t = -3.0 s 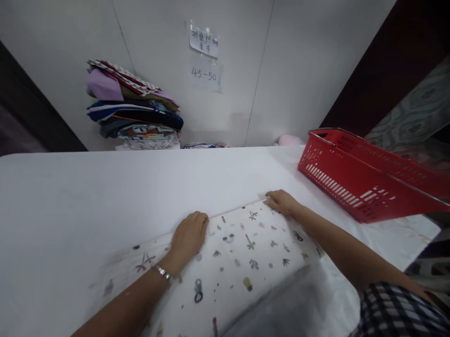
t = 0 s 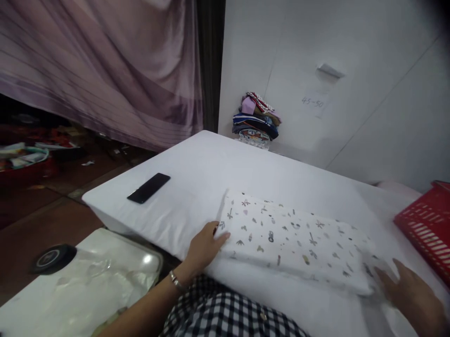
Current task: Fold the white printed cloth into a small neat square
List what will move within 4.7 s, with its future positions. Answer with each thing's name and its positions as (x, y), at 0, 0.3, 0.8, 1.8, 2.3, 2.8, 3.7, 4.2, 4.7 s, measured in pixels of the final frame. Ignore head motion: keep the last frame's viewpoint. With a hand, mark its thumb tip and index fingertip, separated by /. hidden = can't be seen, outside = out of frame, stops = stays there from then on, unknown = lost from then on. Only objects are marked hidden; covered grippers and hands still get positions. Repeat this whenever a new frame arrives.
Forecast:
white printed cloth: (292, 238) (293, 240) (291, 236) (294, 235) (302, 235) (299, 232) stops
left hand: (225, 234)/(220, 226) (222, 238)/(215, 240) (220, 245)/(217, 245) (241, 226)/(238, 209) (241, 220)/(238, 210) (244, 199)/(245, 199) (241, 194)/(241, 195) (242, 197)/(238, 199) (239, 194)/(235, 194)
right hand: (368, 264)/(383, 245) (297, 261)/(295, 238) unknown

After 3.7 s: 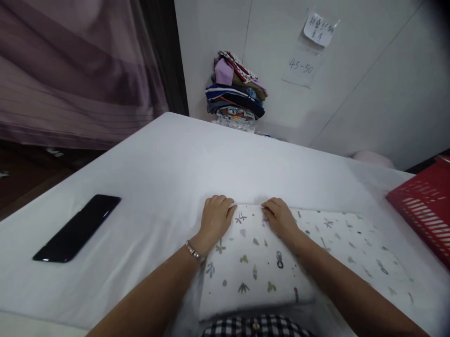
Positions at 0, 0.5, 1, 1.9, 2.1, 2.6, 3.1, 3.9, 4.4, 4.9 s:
white printed cloth: (316, 249) (317, 249) (318, 250) (298, 246) (291, 249) (284, 247) (291, 245) (289, 254) (299, 250) (295, 253)
left hand: (235, 206)/(234, 207) (236, 212)/(231, 214) (232, 207)/(225, 206) (229, 202)/(224, 200) (230, 203)/(225, 203) (232, 203)/(226, 205) (231, 203)/(226, 205) (226, 219)/(213, 203) (229, 273)/(212, 243) (216, 264)/(198, 238)
right hand: (265, 209)/(261, 209) (266, 214)/(262, 213) (263, 207)/(259, 208) (259, 215)/(257, 201) (255, 224)/(257, 203) (318, 222)/(324, 209) (370, 246)/(374, 236) (410, 272)/(409, 275) (408, 278)/(406, 272) (403, 287)/(408, 274)

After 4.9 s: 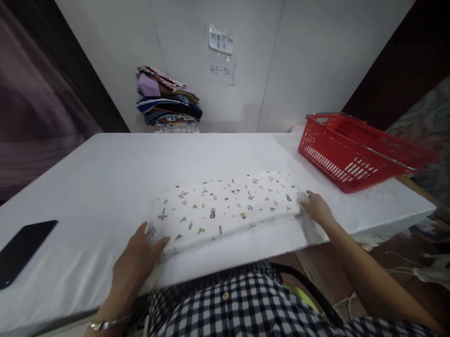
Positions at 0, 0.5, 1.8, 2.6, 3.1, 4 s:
left hand: (164, 234)/(146, 224) (221, 253)/(218, 227) (188, 208)/(178, 195) (186, 203)/(176, 193) stops
right hand: (301, 200)/(305, 192) (242, 240)/(239, 216) (265, 189)/(267, 179) (260, 180)/(264, 173) unknown

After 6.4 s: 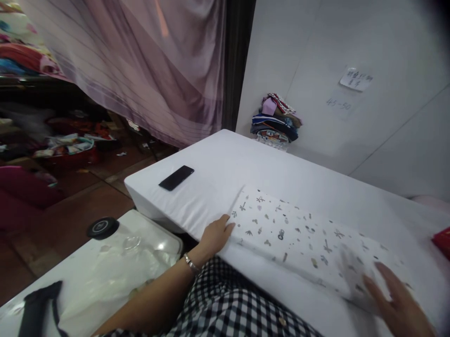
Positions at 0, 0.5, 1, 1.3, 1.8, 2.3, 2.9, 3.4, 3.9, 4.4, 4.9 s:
white printed cloth: (302, 240) (299, 237) (292, 241) (291, 240) (278, 234) (274, 233) (277, 233) (278, 235) (279, 234) (282, 238) (298, 232)
left hand: (232, 225)/(230, 222) (231, 226)/(229, 215) (232, 228)/(227, 214) (228, 231)/(227, 217) (226, 235)/(229, 220) (227, 237)/(229, 221) (228, 236)/(230, 221) (228, 237)/(230, 222) (230, 229)/(229, 216) (232, 226)/(230, 212) (231, 225)/(232, 216)
right hand: (369, 286)/(378, 264) (300, 277)/(299, 250) (265, 268)/(261, 242) (262, 211)/(259, 203) (250, 191)/(244, 184) (249, 188)/(247, 187) (249, 194)/(247, 191) (248, 197)/(245, 193) (249, 186)/(250, 185) (247, 188)/(247, 181) (236, 202)/(240, 190)

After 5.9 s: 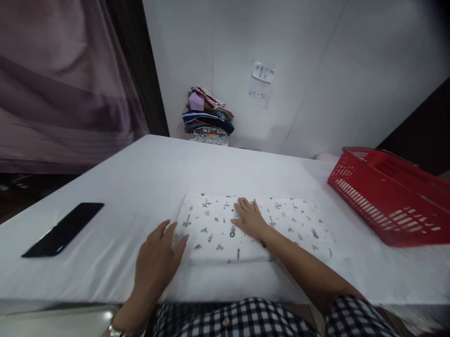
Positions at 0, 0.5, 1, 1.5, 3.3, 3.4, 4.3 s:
white printed cloth: (257, 227) (257, 227) (257, 227) (257, 227) (262, 228) (263, 229) (226, 235)
left hand: (185, 237)/(176, 224) (208, 237)/(200, 218) (207, 237)/(201, 219) (210, 236)/(202, 217) (215, 242)/(208, 228) (213, 235)/(208, 223) (194, 228)/(201, 236)
right hand: (232, 220)/(234, 204) (273, 208)/(276, 198) (290, 209)/(292, 199) (306, 225)/(308, 215) (337, 225)/(327, 220) (332, 216)/(322, 213) (183, 287)/(180, 250)

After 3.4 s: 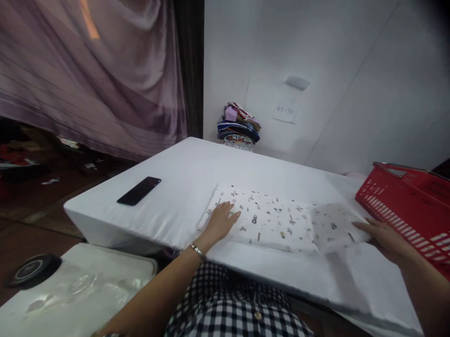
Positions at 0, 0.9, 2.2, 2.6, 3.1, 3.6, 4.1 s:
white printed cloth: (281, 223) (249, 215) (238, 210) (239, 213) (238, 213) (238, 213) (235, 215)
left hand: (238, 213)/(234, 206) (224, 205)/(229, 213) (213, 205)/(211, 206) (212, 204)/(209, 209) (231, 201)/(229, 189) (230, 205)/(227, 193) (217, 193)/(210, 189)
right hand: (353, 219)/(343, 218) (214, 243)/(214, 216) (242, 224)/(243, 208) (252, 213)/(256, 203) (244, 213)/(248, 200) unknown

